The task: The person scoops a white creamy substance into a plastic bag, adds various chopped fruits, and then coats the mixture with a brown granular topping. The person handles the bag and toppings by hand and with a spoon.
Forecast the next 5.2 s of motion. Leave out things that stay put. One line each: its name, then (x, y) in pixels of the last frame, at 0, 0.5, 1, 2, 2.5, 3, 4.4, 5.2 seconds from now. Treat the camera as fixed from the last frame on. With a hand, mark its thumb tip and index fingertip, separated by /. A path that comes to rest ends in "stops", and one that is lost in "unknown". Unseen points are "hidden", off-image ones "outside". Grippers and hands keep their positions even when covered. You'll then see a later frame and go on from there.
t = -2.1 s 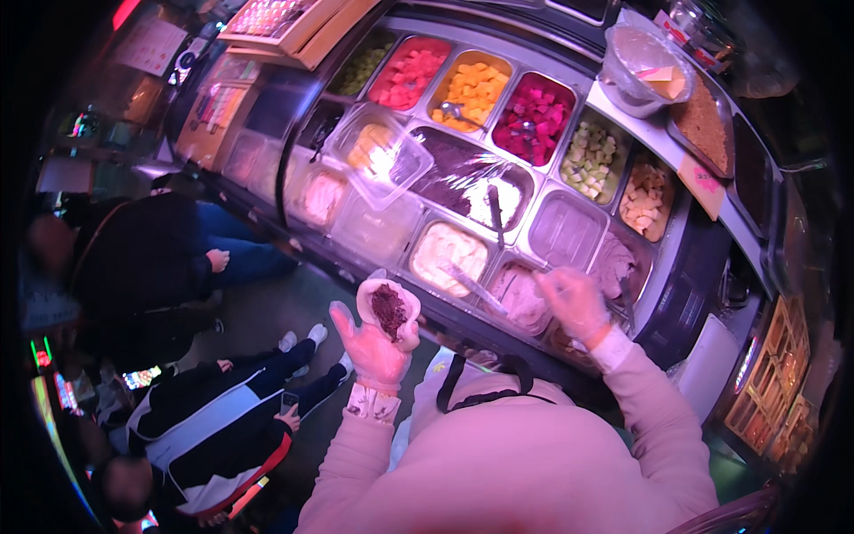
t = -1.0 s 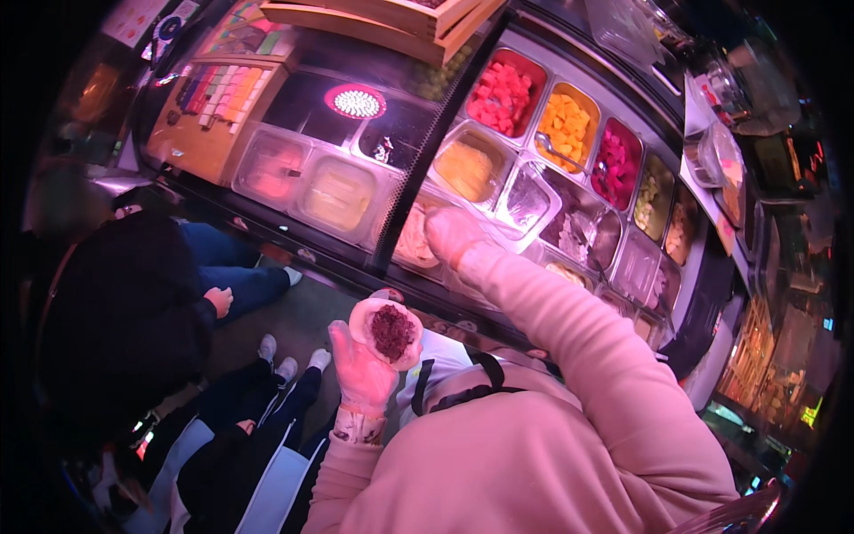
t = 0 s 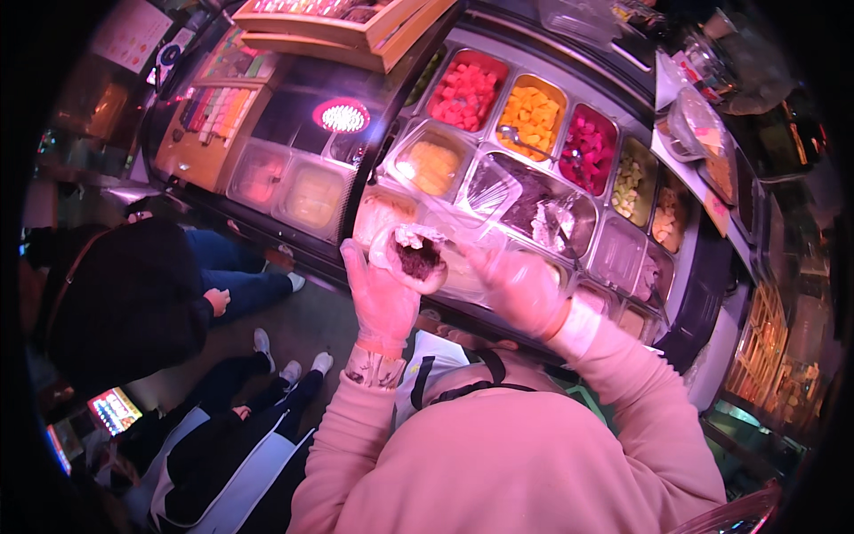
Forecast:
white dough wrapper with filling: (414, 258) (421, 228) (435, 269) (321, 261) (311, 308) (336, 288) (349, 310) (354, 272)
metal cream spatula: (451, 242) (492, 254) (485, 239) (440, 235) (385, 235) (409, 228) (412, 231) (430, 231)
left hand: (342, 245)/(403, 218) (342, 222)/(412, 184) (353, 253)/(425, 222) (284, 266)/(305, 231) (259, 312)/(291, 282) (273, 290)/(318, 256) (291, 303)/(337, 276) (285, 282)/(338, 242)
right hand: (482, 267)/(459, 242) (543, 302)/(523, 266) (512, 249)/(513, 255) (478, 249)/(476, 252) (390, 248)/(390, 240) (438, 230)/(436, 229) (440, 241)/(442, 244) (454, 254)/(450, 259)

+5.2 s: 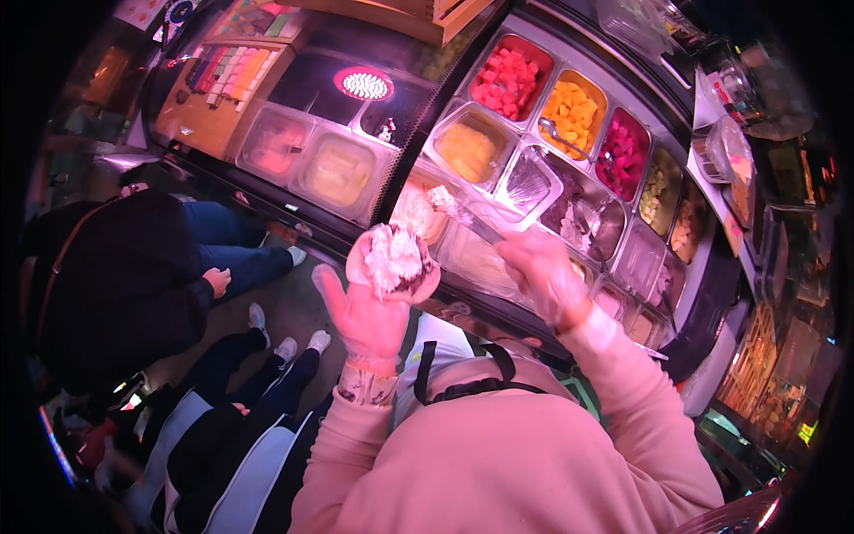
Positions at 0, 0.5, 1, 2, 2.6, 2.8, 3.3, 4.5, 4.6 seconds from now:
white dough wrapper with filling: (394, 263) (420, 217) (404, 226) (412, 233) (379, 226) (351, 230) (462, 235) (652, 259) (651, 258)
metal cream spatula: (475, 223) (475, 264) (498, 243) (481, 241) (456, 254) (477, 284) hidden hidden hidden
left hand: (313, 271)/(375, 227) (332, 231)/(401, 180) (326, 238)/(386, 186) (330, 232)/(390, 198) (304, 246)/(351, 193) (279, 251)/(321, 194) (359, 234)/(431, 186) (650, 227)/(648, 223) (650, 230)/(647, 224)
right hand: (500, 251)/(494, 255) (529, 317)/(512, 283) (540, 288)/(541, 281) (534, 290)/(513, 258) (499, 307)/(496, 299) (530, 314)/(523, 308) (486, 236)/(487, 238) (659, 249)/(656, 246) (655, 247)/(651, 245)

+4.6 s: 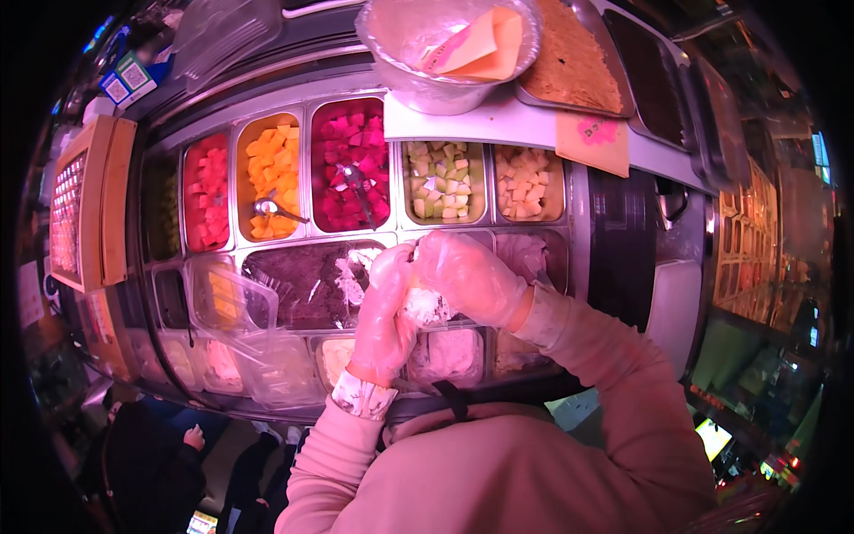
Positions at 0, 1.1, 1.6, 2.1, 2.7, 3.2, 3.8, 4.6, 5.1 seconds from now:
white dough wrapper with filling: (424, 300) (383, 299) (339, 331) (308, 376) (289, 319) (315, 231) (277, 254) (208, 308) (212, 304)
metal dragon fruit spoon: (358, 190) (358, 190) (346, 181) (376, 160) (398, 194) (371, 202) (371, 166) hidden hidden
metal mango spoon: (276, 210) (276, 210) (276, 210) (276, 210) (276, 210) (276, 210) (276, 210) (271, 185) (265, 196)
pale orange melon cube: hidden (382, 294) (333, 329) (306, 373) (289, 318) hidden hidden hidden hidden
pale green melon cube: hidden (402, 214) (344, 288) (291, 364) (269, 310) (288, 220) (255, 252) (191, 308) (197, 302)
scoop of magenta dragon fruit cubes: hidden hidden hidden hidden (367, 197) (314, 204) (274, 249) (205, 309) (209, 306)
left hand: (394, 271)/(405, 249) (343, 279)/(372, 261) (306, 317)/(328, 293) (276, 356)/(296, 339) (253, 303)/(276, 282) (260, 214)/(296, 194) (258, 252)/(262, 216) (187, 316)/(195, 280) (186, 310)/(200, 275)
right hand: (422, 282)/(421, 278) (404, 220)/(397, 212) (344, 221)/(352, 220) (386, 173)/(388, 172) (414, 201)/(420, 207) (386, 218)/(383, 227) (382, 199)/(377, 199) (304, 193)/(309, 194) (290, 191)/(296, 192)

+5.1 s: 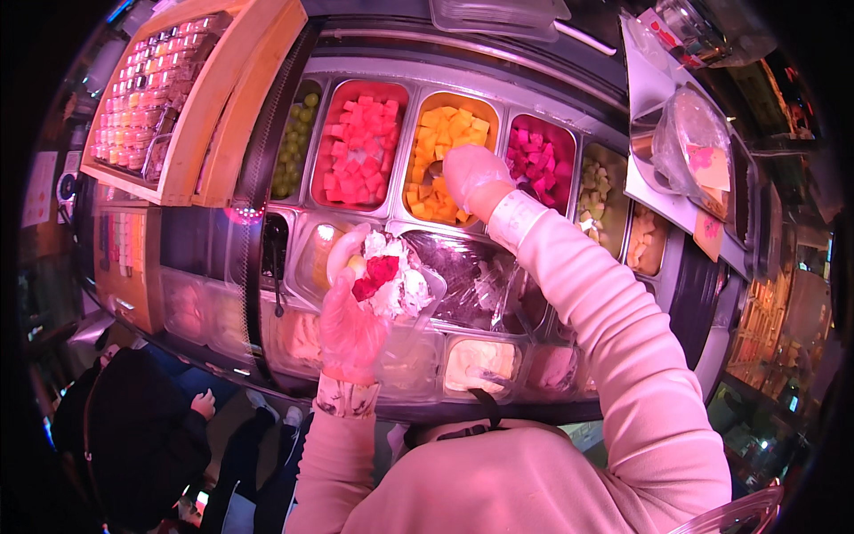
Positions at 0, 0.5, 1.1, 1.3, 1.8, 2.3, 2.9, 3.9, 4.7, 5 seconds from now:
white dough wrapper with filling: (382, 274) (390, 265) (410, 234) (441, 210) (385, 208) (373, 225) (394, 213) (422, 169) (423, 179) (414, 180)
metal mango spoon: (435, 171) (434, 174) (472, 183) (484, 177) (461, 171) (448, 163) (481, 170) (479, 172) (463, 155) (441, 154)
pale green melon cube: (355, 266) (365, 253) (384, 224) (413, 199) hidden hidden hidden hidden hidden hidden
scoop of magenta dragon fruit cubes: (375, 275) (384, 261) (404, 227) (432, 202) (382, 208) (372, 223) (388, 210) (418, 163) (423, 177) (406, 181)
yellow mango cube: hidden hidden (444, 173) (444, 172) (368, 197) (356, 216) (374, 211) (406, 164) (398, 188) (382, 180)
yellow mango cube: hidden hidden hidden hidden hidden hidden (454, 156) (452, 152) (444, 155) (430, 161)
yellow mango cube: hidden hidden hidden hidden hidden hidden hidden (437, 166) (447, 183) (432, 189)
left hand: (342, 273)/(361, 233) (344, 260)/(371, 221) (363, 212)/(393, 193) (378, 187)/(420, 169) (342, 196)/(367, 164) (324, 218)/(354, 182) (351, 204)/(364, 179) (387, 158)/(396, 139) (346, 178)/(398, 137) (345, 179)/(394, 139)
right hand: (458, 176)/(459, 179) (461, 183)/(460, 185) (507, 196)/(501, 203) (521, 211)/(506, 186) (489, 182)/(483, 177) (479, 174)/(472, 171) (506, 183)/(504, 191) (500, 213)/(491, 195) (485, 217)/(483, 171) (472, 227)/(471, 174)

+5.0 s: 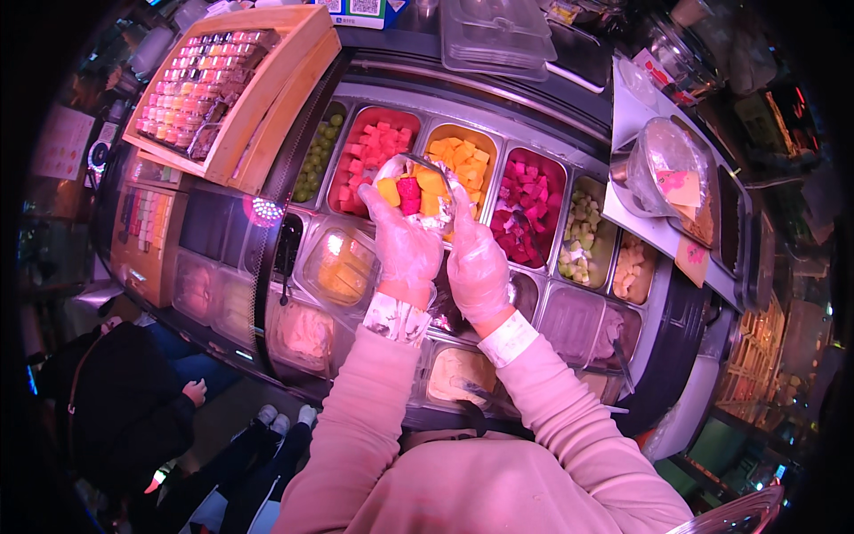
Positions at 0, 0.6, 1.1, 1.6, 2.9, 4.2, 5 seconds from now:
white dough wrapper with filling: (415, 195) (400, 214) (350, 282) (356, 242) (355, 244) (355, 291) (430, 375)
metal mango spoon: (436, 170) (436, 202) (444, 203) stops
scoop of magenta dragon fruit cubes: (408, 195) (385, 216) (338, 288) (344, 247) (346, 248) (340, 292) (423, 380)
yellow mango cube: (388, 192) (367, 206) (324, 270) (333, 230) (333, 232) (329, 273) (410, 355)
yellow mango cube: (430, 180) (406, 199) (361, 276) (368, 235) (366, 234) hidden (448, 373)
yellow mango cube: (430, 204) (402, 226) (348, 303) (352, 262) (352, 263) (345, 309) (413, 402)
red watermelon cube: hidden hidden hidden hidden (352, 224) hidden (437, 353)
red watermelon cube: hidden hidden hidden hidden hidden (366, 301) (435, 400)
green grape: hidden hidden hidden hidden hidden (332, 265) (404, 376)
left hand: (357, 187)/(402, 160) (340, 199)/(381, 180) (300, 261)/(344, 243) (313, 222)/(348, 207) (316, 230)/(342, 212) (314, 262)/(342, 249) (391, 348)/(428, 335)
right hand: (462, 239)/(461, 191) (492, 264)/(474, 215) (416, 162)/(415, 163) (402, 145)/(395, 139) (399, 149)/(394, 146) (331, 277)/(322, 257) (411, 331)/(424, 332)

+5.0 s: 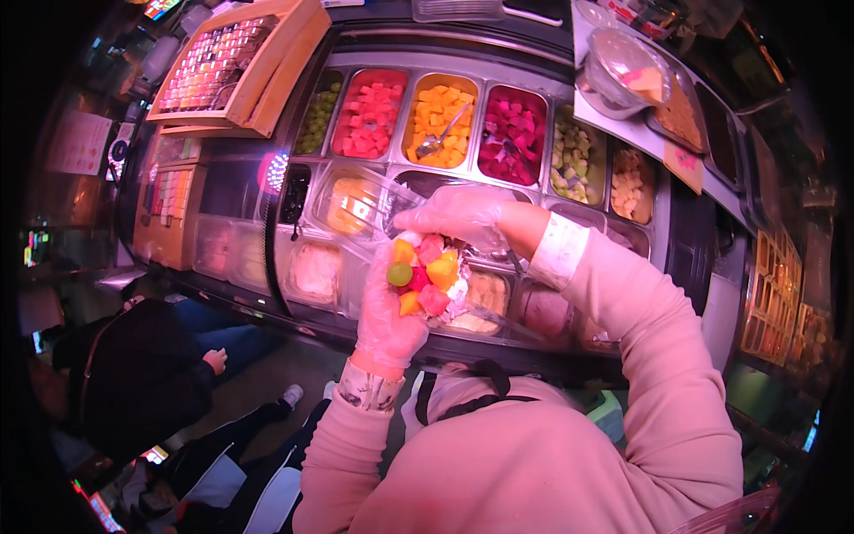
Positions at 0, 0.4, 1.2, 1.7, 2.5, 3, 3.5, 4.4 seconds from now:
white dough wrapper with filling: (427, 276) (475, 293) (493, 256) (501, 237) (509, 198) (514, 212) (512, 231) (509, 221)
scoop of magenta dragon fruit cubes: (419, 278) (466, 295) (488, 259) (494, 236) (487, 207) (502, 217) (503, 234) (491, 228)
yellow mango cube: (404, 252) (455, 264) (478, 234) (484, 213) (479, 181) (490, 189) hidden hidden
yellow mango cube: (443, 270) (491, 290) (511, 258) (516, 238) (512, 201) (525, 214) (529, 234) (520, 226)
yellow mango cube: (410, 303) (453, 315) (472, 277) (475, 253) (479, 226) (486, 234) (490, 247) (482, 245)
red watermelon cube: (430, 248) (481, 268) (502, 237) (509, 218) (499, 183) (514, 196) (521, 213) (510, 206)
red watermelon cube: (432, 300) (476, 318) (494, 284) (499, 261) (500, 226) (510, 239) (512, 255) (503, 250)
green grape: (399, 275) (449, 291) (470, 258) (480, 234) (475, 196) (491, 206) (500, 224) (491, 214)
left hand: (385, 244)/(420, 233) (440, 257)/(471, 243) (468, 222)/(491, 216) (474, 195)/(498, 199) (459, 168)/(495, 166) (480, 177)/(504, 176) (497, 191)/(517, 191) (479, 189)/(503, 190)
right hand: (404, 229)/(420, 239) (453, 246)/(453, 248) (464, 180)/(457, 184) (458, 153)/(450, 154) (478, 109)/(474, 98) (503, 162)/(505, 173) (534, 191)/(527, 181) (513, 143)/(511, 135)

